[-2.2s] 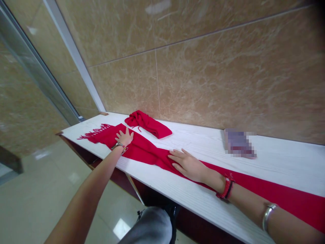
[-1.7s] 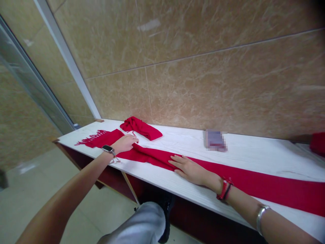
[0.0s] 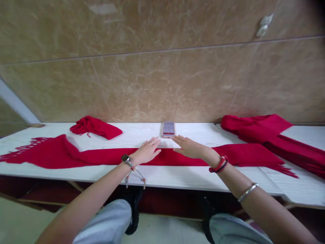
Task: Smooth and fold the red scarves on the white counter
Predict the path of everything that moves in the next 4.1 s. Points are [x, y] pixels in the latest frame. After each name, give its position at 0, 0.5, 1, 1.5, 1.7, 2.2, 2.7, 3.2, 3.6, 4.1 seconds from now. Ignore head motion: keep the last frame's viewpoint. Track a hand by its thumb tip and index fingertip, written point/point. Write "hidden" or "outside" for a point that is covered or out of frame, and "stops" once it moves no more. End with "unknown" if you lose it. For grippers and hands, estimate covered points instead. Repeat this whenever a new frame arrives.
long red fringed scarf: [147, 157] [145, 154] [150, 153] [153, 153] [154, 154] [151, 154] [153, 154] [156, 154] [153, 153] [153, 154]
left hand: [159, 151]/[161, 142] [168, 157]/[173, 149] [180, 153]/[179, 151] [194, 157]/[193, 148] [193, 157]/[193, 148] [193, 157]/[192, 148] [193, 157]/[192, 147] [190, 158]/[192, 149] [170, 158]/[173, 149] [203, 160]/[206, 150]
right hand: [172, 151]/[169, 140] [193, 157]/[188, 146] [198, 157]/[195, 145] [202, 160]/[198, 149] [203, 160]/[198, 149] [215, 155]/[208, 147] [228, 151]/[223, 142] [232, 152]/[228, 143] [220, 155]/[216, 145] [225, 152]/[219, 142]

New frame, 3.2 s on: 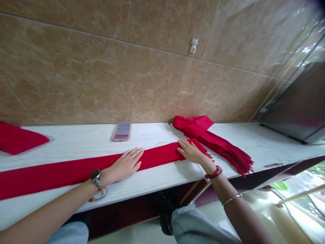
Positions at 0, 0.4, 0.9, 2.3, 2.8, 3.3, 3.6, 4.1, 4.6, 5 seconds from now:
long red fringed scarf: [99, 166] [92, 166] [94, 167] [90, 168] [93, 168] [87, 171] [89, 171] [91, 169] [94, 168] [89, 168]
left hand: [140, 163]/[144, 153] [117, 168]/[124, 156] [151, 164]/[156, 152] [120, 170]/[128, 159] [95, 174]/[104, 162] [92, 176]/[100, 162] [81, 176]/[90, 162] [85, 173]/[95, 160] [95, 164]/[102, 160] [103, 155]/[108, 152]
right hand: [178, 150]/[176, 143] [167, 155]/[166, 146] [172, 151]/[169, 143] [143, 163]/[139, 152] [135, 168]/[132, 158] [108, 178]/[106, 164] [107, 177]/[102, 167] [106, 172]/[99, 171] [101, 172]/[103, 173] [100, 173]/[100, 172]

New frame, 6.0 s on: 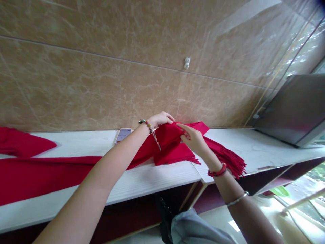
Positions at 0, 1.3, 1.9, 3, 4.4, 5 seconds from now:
long red fringed scarf: [165, 139] [90, 173] [97, 169] [121, 150] [118, 158] [117, 158]
left hand: [171, 124]/[174, 122] outside [83, 173]/[89, 163] unknown
right hand: [182, 135]/[174, 125] [121, 183]/[119, 167] [132, 174]/[130, 163] [142, 147]/[138, 144] [197, 151]/[186, 147] [178, 144]/[176, 140]

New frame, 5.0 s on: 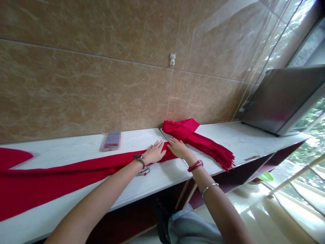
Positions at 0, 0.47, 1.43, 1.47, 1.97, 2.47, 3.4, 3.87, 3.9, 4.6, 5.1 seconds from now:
long red fringed scarf: [104, 165] [94, 171] [88, 178] [89, 178] [90, 178] [89, 178] [87, 177] [85, 180] [85, 180] [82, 181] [81, 184]
left hand: [167, 151]/[164, 143] [164, 157]/[159, 144] [6, 190]/[24, 173] [3, 189]/[22, 174] outside outside outside outside outside outside outside
right hand: [170, 143]/[167, 139] [175, 144]/[173, 138] [113, 169]/[104, 166] [113, 168]/[104, 166] [115, 168]/[104, 167] [115, 168]/[105, 167] [112, 170]/[103, 168] [110, 172]/[103, 170] [110, 172]/[103, 170] [118, 171]/[107, 167] [116, 173]/[104, 171]

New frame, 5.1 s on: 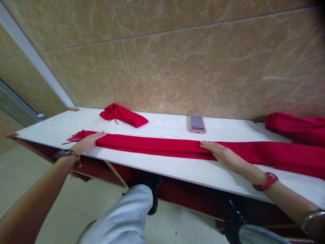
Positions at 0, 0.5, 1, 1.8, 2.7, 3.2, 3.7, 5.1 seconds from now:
long red fringed scarf: [179, 148] [180, 148] [180, 149] [180, 150] [190, 148] [189, 147] [190, 147] [191, 145]
right hand: [211, 152]/[199, 146] [211, 156]/[198, 151] [210, 156]/[198, 151] [208, 162]/[195, 156] [220, 151]/[216, 141] [250, 155]/[245, 144] unknown

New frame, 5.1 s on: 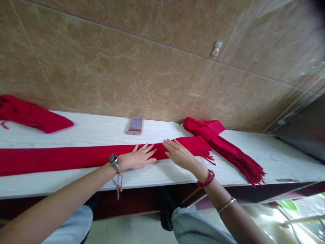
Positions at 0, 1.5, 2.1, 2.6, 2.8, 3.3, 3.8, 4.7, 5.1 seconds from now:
long red fringed scarf: [119, 151] [113, 154] [114, 153] [114, 152] [114, 155] [117, 154] [115, 154] [109, 153] [105, 155]
left hand: [155, 161]/[157, 151] [143, 160]/[146, 149] [143, 160]/[146, 150] [156, 160]/[157, 149] [163, 159]/[166, 153] [164, 155]/[168, 148] [156, 155]/[166, 151] [139, 165]/[143, 152] [121, 163]/[126, 151]
right hand: [166, 153]/[161, 145] [156, 154]/[155, 146] [181, 148]/[178, 144] [185, 145]/[181, 138] [180, 154]/[171, 150] [179, 149]/[172, 145] [182, 152]/[172, 149] [165, 155]/[158, 151] [145, 157]/[138, 153]

